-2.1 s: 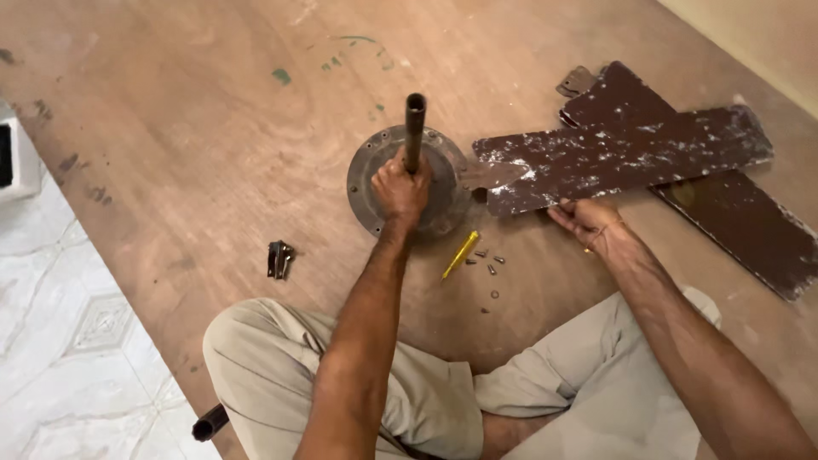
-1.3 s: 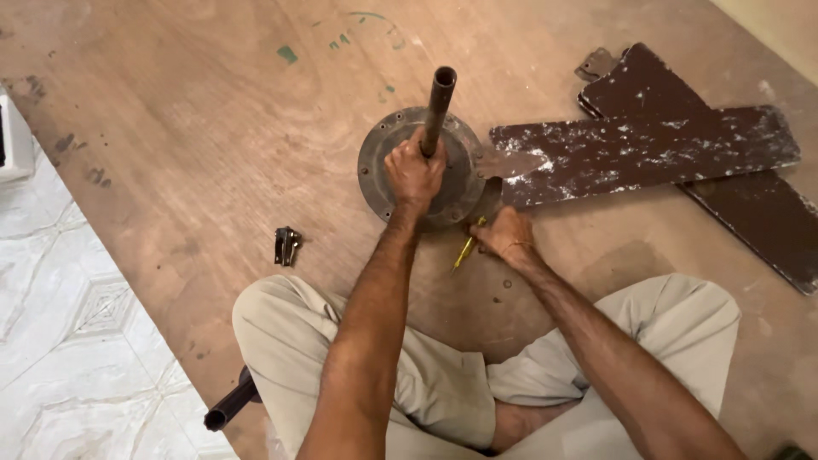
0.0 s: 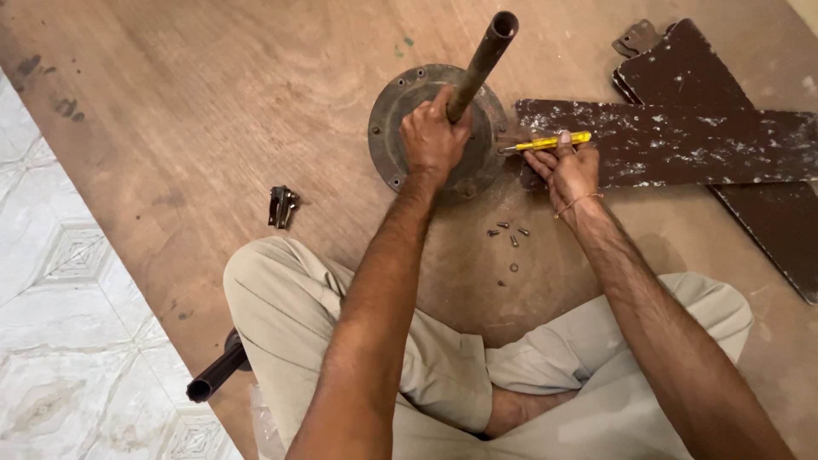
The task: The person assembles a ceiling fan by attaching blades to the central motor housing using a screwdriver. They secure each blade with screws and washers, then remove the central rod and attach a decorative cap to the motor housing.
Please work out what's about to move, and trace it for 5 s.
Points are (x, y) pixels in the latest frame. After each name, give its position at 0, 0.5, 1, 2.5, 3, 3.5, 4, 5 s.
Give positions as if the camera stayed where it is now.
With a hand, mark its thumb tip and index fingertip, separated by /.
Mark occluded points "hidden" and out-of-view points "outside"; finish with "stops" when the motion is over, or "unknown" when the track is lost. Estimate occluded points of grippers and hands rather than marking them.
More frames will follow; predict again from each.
yellow screwdriver: (547, 143) (539, 140) (508, 139) (494, 148) (498, 143) (498, 142) (502, 140) (517, 136)
right hand: (566, 131)/(556, 137) (554, 131)/(554, 126) (523, 142)/(510, 125) (519, 137)/(508, 121) (510, 133)/(513, 108) (529, 136)/(513, 114) (517, 128)/(516, 110) (532, 132)/(521, 111)

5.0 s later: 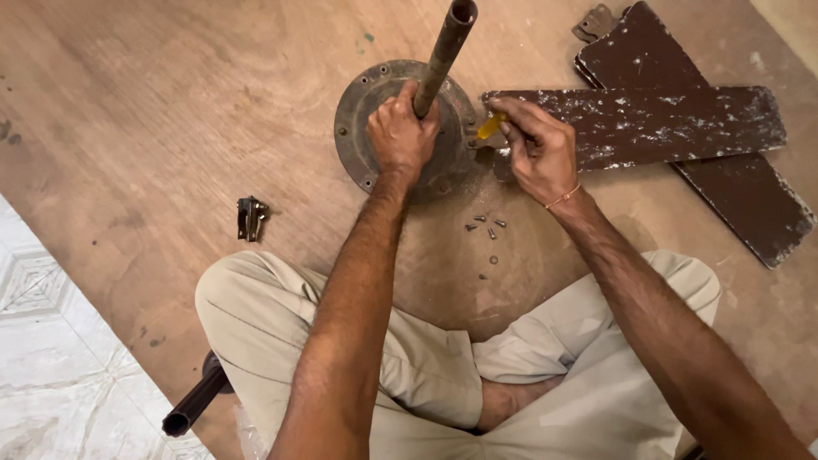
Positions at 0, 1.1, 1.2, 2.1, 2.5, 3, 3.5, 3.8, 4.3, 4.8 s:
yellow screwdriver: (489, 126) (485, 125) (486, 124) (488, 124) (501, 116) (523, 110) (521, 104) (494, 93) (484, 100) (484, 103)
right hand: (504, 120)/(491, 99) (496, 120)/(490, 96) (494, 119)/(490, 96) (497, 120)/(499, 88) (499, 116)/(522, 78) (534, 98)/(537, 98) (529, 95)/(544, 83) (500, 90)/(501, 63) (482, 96)/(482, 71) (487, 89)/(479, 77)

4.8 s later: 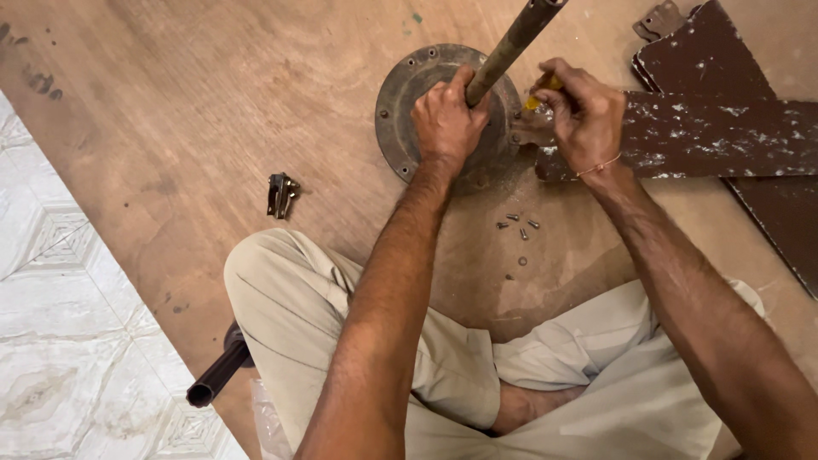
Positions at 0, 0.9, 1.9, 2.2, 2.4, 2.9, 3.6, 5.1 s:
right hand: (544, 80)/(539, 67) (553, 91)/(548, 64) (542, 88)/(549, 73) (561, 77)/(558, 61) (553, 86)/(553, 69) (554, 83)/(550, 64) (547, 89)/(552, 67) (557, 85)/(556, 66)

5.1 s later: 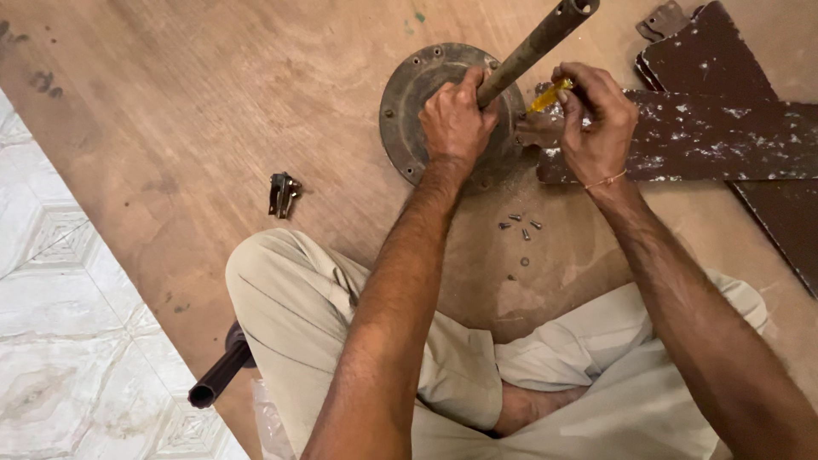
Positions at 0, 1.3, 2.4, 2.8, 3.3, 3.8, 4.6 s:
yellow screwdriver: (547, 97) (523, 203) stops
right hand: (564, 84)/(562, 64) (550, 200)/(548, 191) (515, 136)/(522, 126) (536, 147)/(520, 126) (520, 139)/(523, 127) (541, 143)/(519, 126) (531, 144)/(518, 127)

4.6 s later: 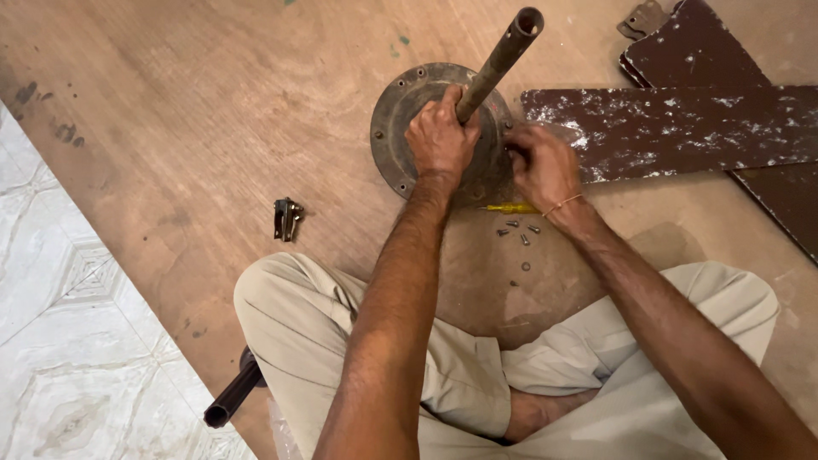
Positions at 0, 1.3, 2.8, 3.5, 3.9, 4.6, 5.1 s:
small metal screw: (507, 146) (506, 148) (507, 147) (506, 147) (508, 147) (509, 143) (500, 217)
right hand: (519, 152)/(505, 138) (521, 155)/(507, 140) (516, 151)/(504, 133) (513, 149)/(504, 132) (536, 160)/(506, 137) (534, 150)/(511, 136) (510, 220)/(503, 210)

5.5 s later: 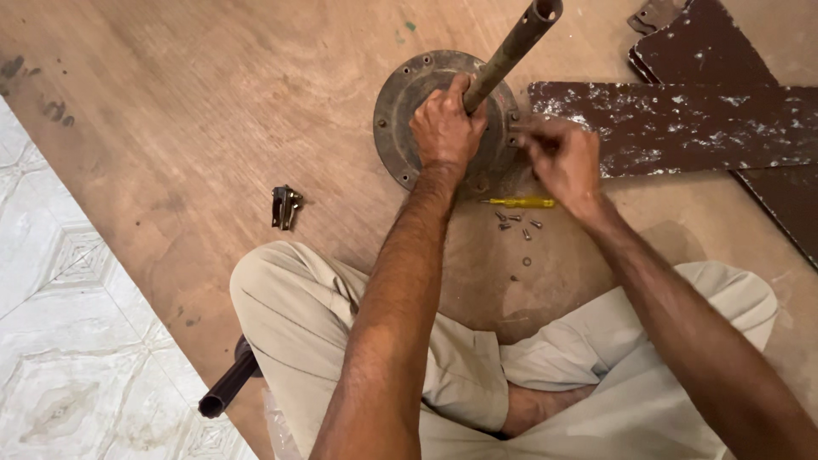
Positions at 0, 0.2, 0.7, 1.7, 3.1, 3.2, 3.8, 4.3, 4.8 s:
left hand: (479, 95)/(467, 83) (480, 96)/(468, 85) (502, 110)/(487, 88) (494, 105)/(484, 88) stops
right hand: (526, 143)/(524, 136) (516, 115)/(521, 108) (533, 127)/(521, 108) (536, 127)/(523, 111) (532, 124)/(519, 110) (537, 127)/(519, 114) (524, 122)/(523, 116) (521, 119)/(528, 110) (528, 125)/(521, 115)

